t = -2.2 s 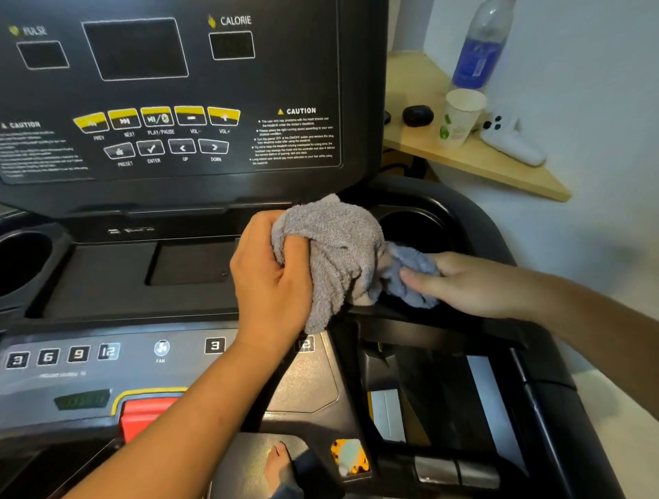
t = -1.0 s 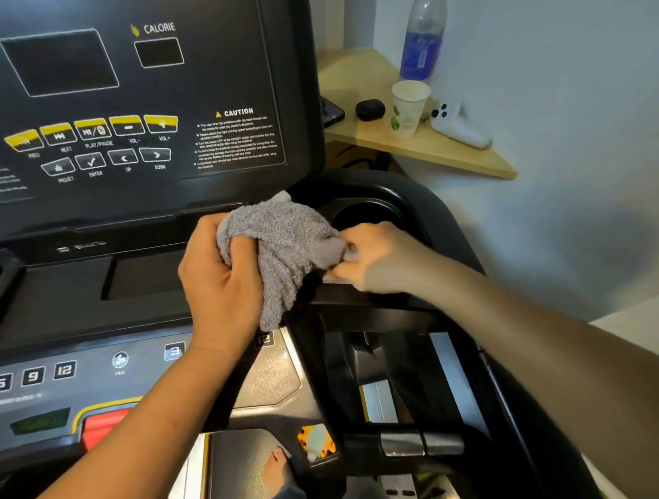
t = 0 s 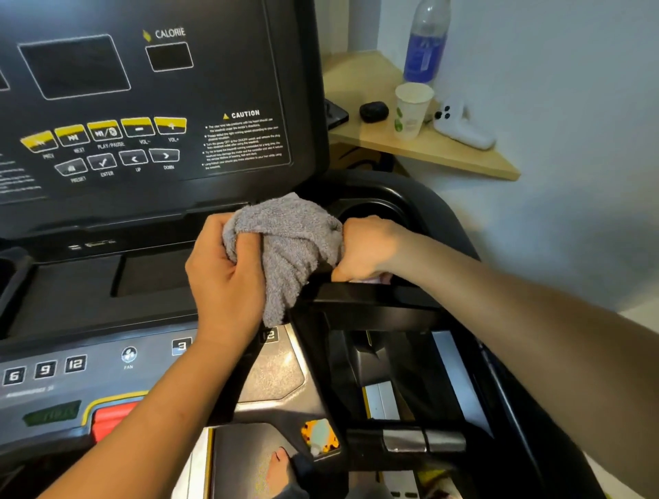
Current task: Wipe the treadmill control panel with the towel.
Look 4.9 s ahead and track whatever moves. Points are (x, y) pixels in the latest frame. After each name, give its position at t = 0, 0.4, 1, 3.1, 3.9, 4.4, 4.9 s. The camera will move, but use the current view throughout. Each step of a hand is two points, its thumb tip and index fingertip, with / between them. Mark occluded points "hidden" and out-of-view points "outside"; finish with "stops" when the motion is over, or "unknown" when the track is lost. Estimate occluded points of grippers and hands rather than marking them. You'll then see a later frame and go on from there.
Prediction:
gray towel: (290, 247) (300, 246) (311, 269) (368, 212) (384, 201) (368, 198) (444, 243)
left hand: (247, 223)/(259, 223) (249, 221)/(260, 222) (260, 224)/(269, 230) (404, 259)/(364, 248) (402, 237)/(378, 243) (397, 230)/(374, 238) (411, 259)/(400, 251)
right hand: (346, 274)/(364, 275) (349, 268)/(350, 252) (320, 347)/(339, 340) (368, 155)/(368, 159) unknown

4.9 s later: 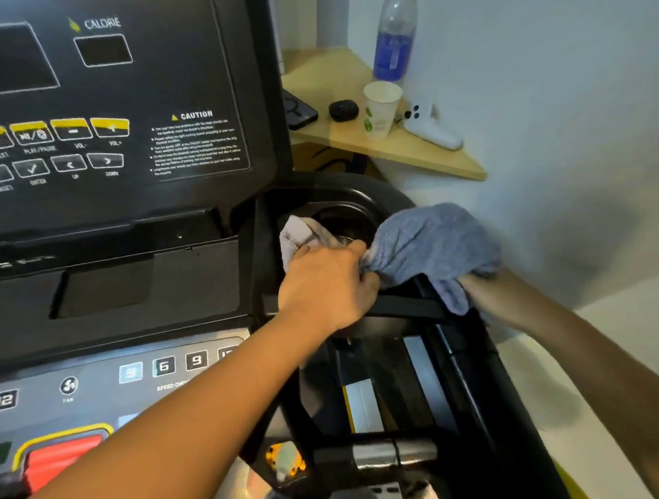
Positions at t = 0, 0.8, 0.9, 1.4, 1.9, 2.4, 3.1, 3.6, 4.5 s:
gray towel: (412, 247) (371, 325) (374, 334) (396, 332) (415, 333) (424, 379) (406, 410) (360, 364) (316, 360)
left hand: (378, 266)/(367, 256) (301, 323)/(330, 296) (326, 356)/(330, 312) (366, 336)/(364, 286) (418, 306)/(413, 288) (433, 314)/(413, 287) (376, 326)/(372, 282) (335, 375)/(347, 281) (313, 273)/(309, 270)
right hand: (443, 272)/(459, 293) (473, 348)/(463, 332) (465, 347)/(459, 301) (442, 326)/(443, 245) (445, 324)/(455, 280) (479, 384)/(497, 341) (483, 498)/(530, 424) (416, 375)/(432, 321) (311, 489)/(302, 452)

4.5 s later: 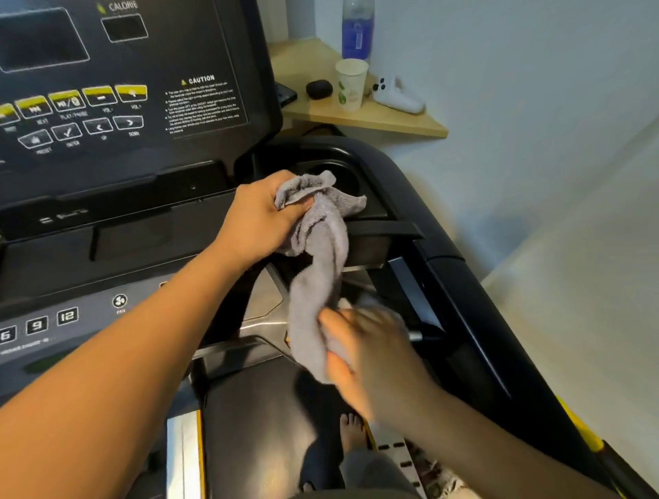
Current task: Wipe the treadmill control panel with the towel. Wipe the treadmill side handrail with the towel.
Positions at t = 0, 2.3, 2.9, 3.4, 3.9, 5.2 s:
gray towel: (319, 262) (359, 291) (416, 241) (431, 238) (397, 158) (430, 220)
left hand: (310, 198)/(306, 198) (336, 241)/(331, 217) (380, 237)/(385, 215) (422, 205)/(433, 182) (379, 152)/(386, 134) (427, 206)/(446, 199)
right hand: (325, 352)/(315, 331) (418, 293)/(417, 285) unknown

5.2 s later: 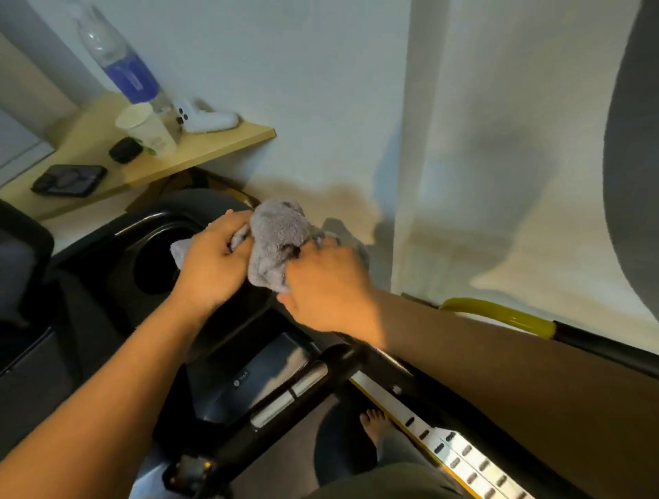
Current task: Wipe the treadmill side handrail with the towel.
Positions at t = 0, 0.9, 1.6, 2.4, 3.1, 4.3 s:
gray towel: (274, 245) (346, 342) (400, 353) (424, 377) (400, 346) (460, 380)
left hand: (262, 233)/(275, 216) (337, 351)/(336, 324) (388, 315)/(369, 288) (410, 331)/(379, 292) (380, 310)/(352, 279) (513, 409)/(452, 334)
right hand: (282, 292)/(305, 274) (379, 347)/(395, 306) (463, 414)/(460, 374) (466, 439)/(452, 354) (426, 390)/(438, 372) (486, 445)/(487, 394)

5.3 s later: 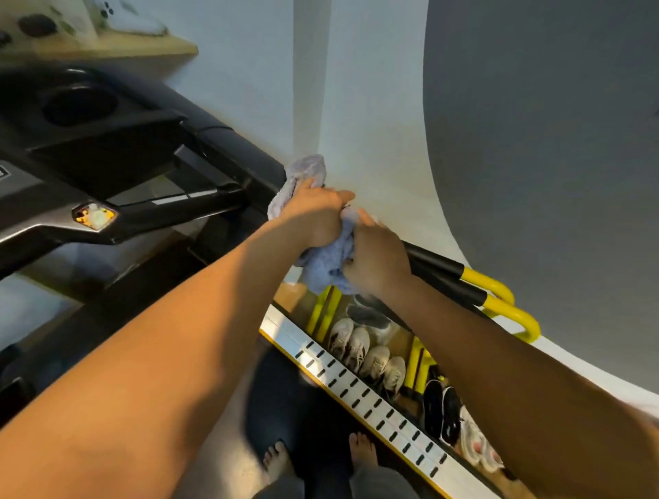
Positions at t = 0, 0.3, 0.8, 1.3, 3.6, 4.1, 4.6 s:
gray towel: (324, 247) (399, 291) (387, 286) (473, 351) (487, 355) (535, 383) (495, 391)
left hand: (340, 209)/(346, 194) (403, 259)/(395, 252) (410, 240)/(384, 205) (477, 312)/(466, 308) (496, 319)/(485, 307) (539, 354)/(514, 333) (497, 383)/(509, 365)
right hand: (349, 255)/(346, 222) (438, 333)/(448, 281) (403, 302)/(408, 253) (485, 354)/(472, 321) (496, 373)/(509, 332) unknown

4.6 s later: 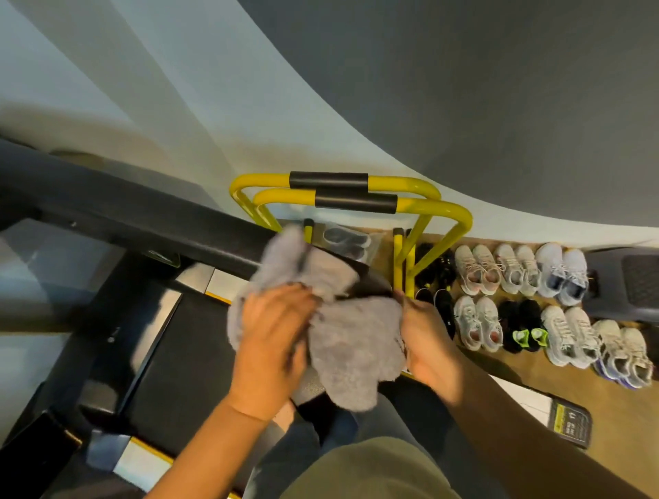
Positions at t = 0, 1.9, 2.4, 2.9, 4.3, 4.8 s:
gray towel: (335, 319) (273, 285) (239, 293) (296, 322) (202, 275) (134, 249)
left hand: (303, 319)/(318, 294) (241, 240)/(245, 215) (189, 280)/(186, 258) (251, 300)/(275, 292) (129, 248)/(166, 242) (48, 193)/(72, 202)

